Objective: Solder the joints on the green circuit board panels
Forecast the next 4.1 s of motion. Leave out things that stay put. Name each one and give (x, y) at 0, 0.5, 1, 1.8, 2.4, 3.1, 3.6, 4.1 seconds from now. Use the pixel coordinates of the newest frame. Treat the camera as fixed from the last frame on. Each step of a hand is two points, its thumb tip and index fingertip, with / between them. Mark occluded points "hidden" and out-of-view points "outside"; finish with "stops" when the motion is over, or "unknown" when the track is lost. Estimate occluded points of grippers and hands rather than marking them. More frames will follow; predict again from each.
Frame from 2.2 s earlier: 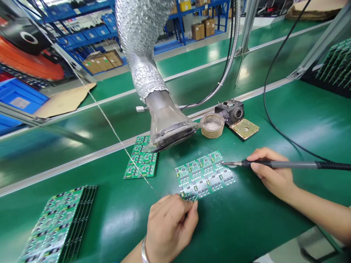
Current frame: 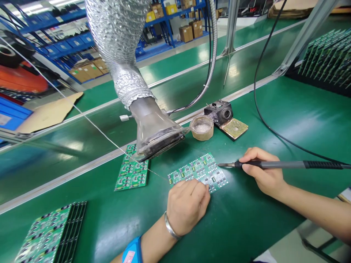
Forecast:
soldering iron: (275, 164) (278, 161) (272, 162) (231, 187) (228, 192) (232, 188) (237, 184) (234, 186)
solder wire: (99, 129) (86, 138) (110, 148) (79, 150) (79, 147) (81, 140) (81, 140) (79, 142)
green circuit board panel: (198, 176) (199, 178) (191, 164) stops
left hand: (206, 185)/(201, 198) (197, 206)/(195, 194) (192, 194)/(188, 182) (162, 231)/(155, 249) (165, 223)/(159, 242) (172, 217)/(167, 230) (174, 218)/(172, 227) (173, 218)/(170, 230)
right hand: (243, 164)/(243, 165) (247, 158)/(246, 157) (249, 157)/(247, 158) (206, 189)/(206, 188) (205, 192)/(202, 192) (208, 189)/(206, 188) (211, 186)/(211, 185) (209, 188)/(208, 187)

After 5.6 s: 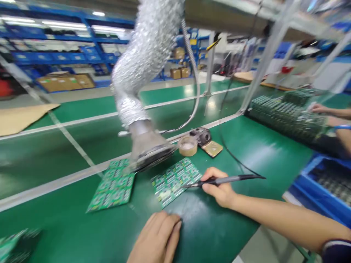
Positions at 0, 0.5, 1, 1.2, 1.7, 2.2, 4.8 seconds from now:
soldering iron: (219, 180) (220, 184) (218, 186) (218, 186) (220, 183) (223, 181) (229, 185)
solder wire: (74, 142) (74, 140) (76, 144) (78, 143) (81, 141) (86, 134) hidden
left hand: (178, 226)/(182, 223) (169, 223)/(172, 221) (168, 219)/(171, 218) (169, 216)/(172, 216) (172, 212)/(175, 210) (175, 210)/(178, 207) unknown
right hand: (205, 187)/(205, 184) (201, 189)/(202, 188) (198, 191)/(198, 189) (199, 191)/(199, 189) (200, 189)/(201, 187) (204, 185)/(204, 184) (209, 184)/(205, 181)

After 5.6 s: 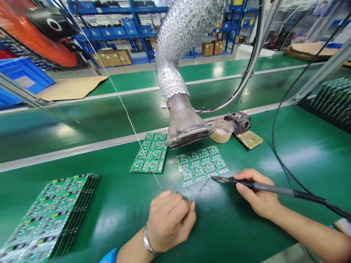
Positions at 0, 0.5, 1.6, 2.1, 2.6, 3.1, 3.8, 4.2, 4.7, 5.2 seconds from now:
soldering iron: (265, 188) (265, 188) (274, 189) (273, 189) (287, 182) (280, 182) (286, 184) (283, 183) (288, 182) (287, 183)
solder wire: (127, 113) (126, 114) (126, 115) (126, 115) (131, 112) (139, 111) (137, 113) (134, 110) (133, 112) (131, 111)
left hand: (191, 203)/(188, 215) (194, 200)/(191, 211) (199, 198)/(198, 205) (202, 197)/(199, 202) (214, 202)/(208, 215) (212, 189)/(206, 202) (215, 188)/(209, 198) (217, 186)/(210, 197) (221, 186)/(216, 189) (221, 184)/(218, 185)
right hand: (238, 184)/(237, 180) (237, 183)/(236, 180) (243, 183)/(242, 181) (243, 182)/(241, 180) (256, 178)/(254, 175) (250, 178)/(249, 176) (255, 178)/(254, 176) (253, 178)/(251, 176) (257, 177)/(256, 175) (257, 177)/(256, 176)

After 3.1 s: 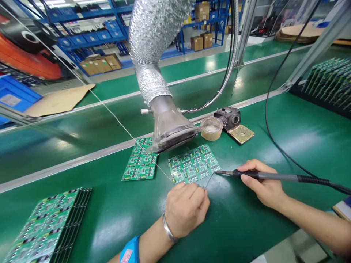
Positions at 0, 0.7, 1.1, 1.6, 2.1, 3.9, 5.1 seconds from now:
soldering iron: (271, 176) (277, 177) (274, 176) (279, 175) (278, 176) hidden (236, 184)
solder wire: (117, 119) (115, 121) (111, 119) (110, 121) (109, 120) (59, 61) (34, 129)
green circuit board panel: (194, 165) (194, 165) (194, 165) (194, 165) (194, 165) (200, 186) (202, 178)
left hand: (204, 190)/(199, 204) (207, 188)/(202, 199) (209, 186)/(203, 197) (213, 185)/(209, 189) (214, 183)/(211, 185) (200, 217)/(205, 208) (151, 211)/(149, 225)

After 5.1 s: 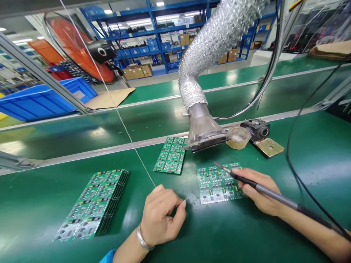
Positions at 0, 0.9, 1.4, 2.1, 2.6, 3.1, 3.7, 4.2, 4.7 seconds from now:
soldering iron: (268, 192) (258, 183) (260, 183) (274, 179) (271, 177) (272, 176) (273, 176) (273, 171) (287, 173)
solder wire: (121, 118) (126, 126) (127, 126) (127, 125) (131, 125) (132, 126) (133, 123) (137, 129) (159, 99)
left hand: (183, 200)/(181, 212) (183, 201)/(180, 214) (187, 200)/(183, 213) (192, 200)/(190, 211) (199, 198)/(197, 207) (203, 197)/(198, 206) (203, 197)/(198, 208) (207, 204)/(200, 217) (229, 215)/(225, 228)
right hand: (242, 184)/(232, 174) (234, 183)/(229, 182) (236, 183)/(231, 180) (248, 179)/(244, 176) (248, 178)/(243, 176) (250, 178)/(246, 175) (250, 178)/(245, 176) (259, 174)/(254, 171) (267, 176)/(260, 171)

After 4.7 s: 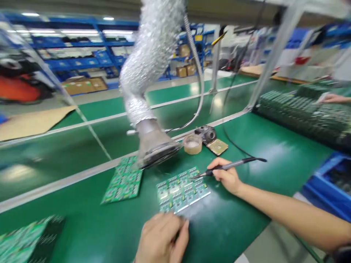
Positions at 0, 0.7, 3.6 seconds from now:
solder wire: (88, 124) (98, 130) (65, 112)
left hand: (184, 224)/(181, 239) (174, 206)/(170, 221) (183, 224)/(181, 224)

